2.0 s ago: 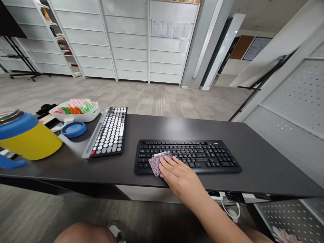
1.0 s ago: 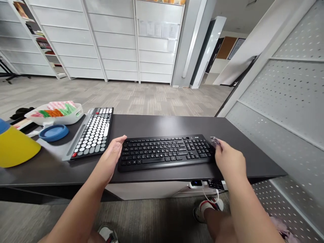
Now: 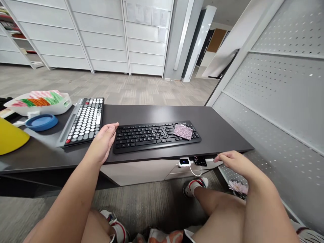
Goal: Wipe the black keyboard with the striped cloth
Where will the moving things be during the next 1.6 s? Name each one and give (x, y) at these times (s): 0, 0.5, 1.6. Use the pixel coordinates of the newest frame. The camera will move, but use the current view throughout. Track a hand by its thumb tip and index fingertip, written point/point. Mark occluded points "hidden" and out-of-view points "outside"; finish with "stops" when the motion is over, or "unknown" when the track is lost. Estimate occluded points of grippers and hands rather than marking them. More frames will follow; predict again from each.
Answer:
right hand: (219, 158)/(215, 162) (210, 167)/(203, 166) (207, 163)/(203, 160)

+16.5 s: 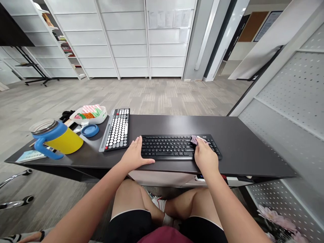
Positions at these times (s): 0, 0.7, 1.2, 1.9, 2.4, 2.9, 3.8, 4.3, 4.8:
purple and white striped cloth: (197, 140) (197, 140) (196, 144) (197, 158) (199, 162) (239, 145) (208, 146) (209, 156) (232, 153)
right hand: (199, 146)/(197, 139) (199, 146)/(197, 139) (199, 152)/(194, 144) (203, 169)/(195, 156) (207, 172)/(196, 162) (242, 147)/(238, 144) (213, 154)/(203, 145) (214, 164)/(204, 154) (239, 151)/(233, 146)

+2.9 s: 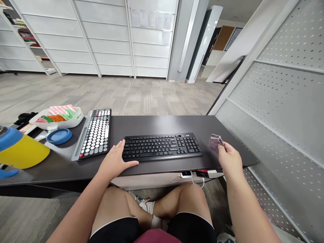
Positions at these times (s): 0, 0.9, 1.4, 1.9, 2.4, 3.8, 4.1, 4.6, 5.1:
purple and white striped cloth: (216, 142) (191, 145) (192, 155) (211, 150) (195, 141) (184, 133) (176, 137) (182, 152) (195, 154)
right hand: (218, 144)/(215, 142) (195, 152)/(186, 144) (196, 162)/(187, 154) (216, 148)/(211, 144) (199, 148)/(194, 140) (188, 135)/(185, 133) (179, 143)/(175, 137) (188, 161)/(179, 151) (200, 156)/(196, 150)

